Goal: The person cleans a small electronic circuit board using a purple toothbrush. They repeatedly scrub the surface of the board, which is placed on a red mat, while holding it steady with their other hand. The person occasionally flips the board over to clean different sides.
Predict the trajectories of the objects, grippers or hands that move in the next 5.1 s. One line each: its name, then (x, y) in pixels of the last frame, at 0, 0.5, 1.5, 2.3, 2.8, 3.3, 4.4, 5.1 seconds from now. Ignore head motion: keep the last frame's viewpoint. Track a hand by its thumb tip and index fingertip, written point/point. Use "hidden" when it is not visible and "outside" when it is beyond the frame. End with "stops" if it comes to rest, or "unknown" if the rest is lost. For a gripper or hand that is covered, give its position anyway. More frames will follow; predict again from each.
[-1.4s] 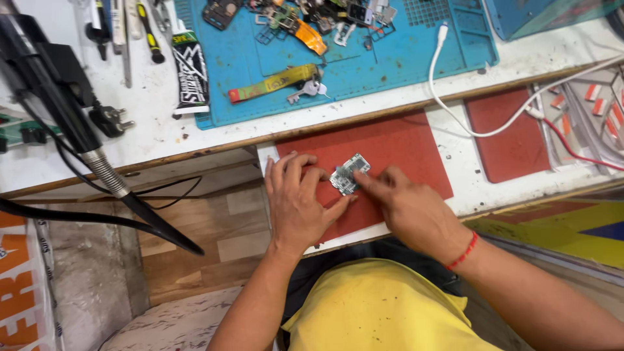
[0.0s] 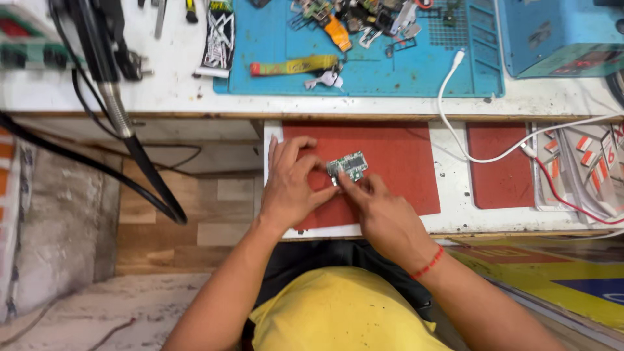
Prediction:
left hand: (337, 188)/(323, 167) (341, 187)/(327, 157) (341, 188)/(326, 160) (340, 189)/(325, 148) (341, 185)/(327, 158) (344, 185)/(324, 155) (341, 187)/(324, 158) (327, 190)/(345, 201)
right hand: (371, 202)/(347, 168) (378, 202)/(354, 171) (378, 194)/(352, 166) (375, 203)/(347, 172) (384, 201)/(365, 167) (376, 198)/(357, 166) (376, 194)/(353, 168) (358, 196)/(362, 158)

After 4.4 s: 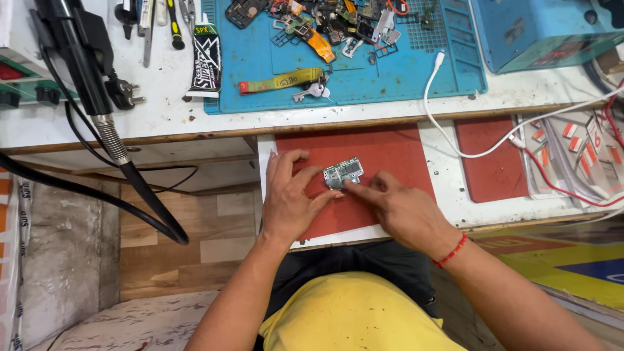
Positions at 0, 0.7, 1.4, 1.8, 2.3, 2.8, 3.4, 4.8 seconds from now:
purple toothbrush: hidden (327, 187) (314, 205) (316, 194) (326, 197) (332, 195) (313, 183) (315, 194)
left hand: (337, 198)/(318, 172) (324, 203)/(343, 212) (295, 235)/(308, 203) (307, 216)/(309, 198) (306, 221)/(318, 200) (311, 224)/(323, 198) (292, 212)/(303, 188) (298, 218)/(309, 197)
right hand: (373, 202)/(348, 179) (354, 206)/(354, 170) (358, 191)/(352, 163) (356, 186)/(353, 159) (354, 182)/(351, 154) (355, 181)/(354, 154) (359, 178)/(357, 157) (350, 181)/(339, 153)

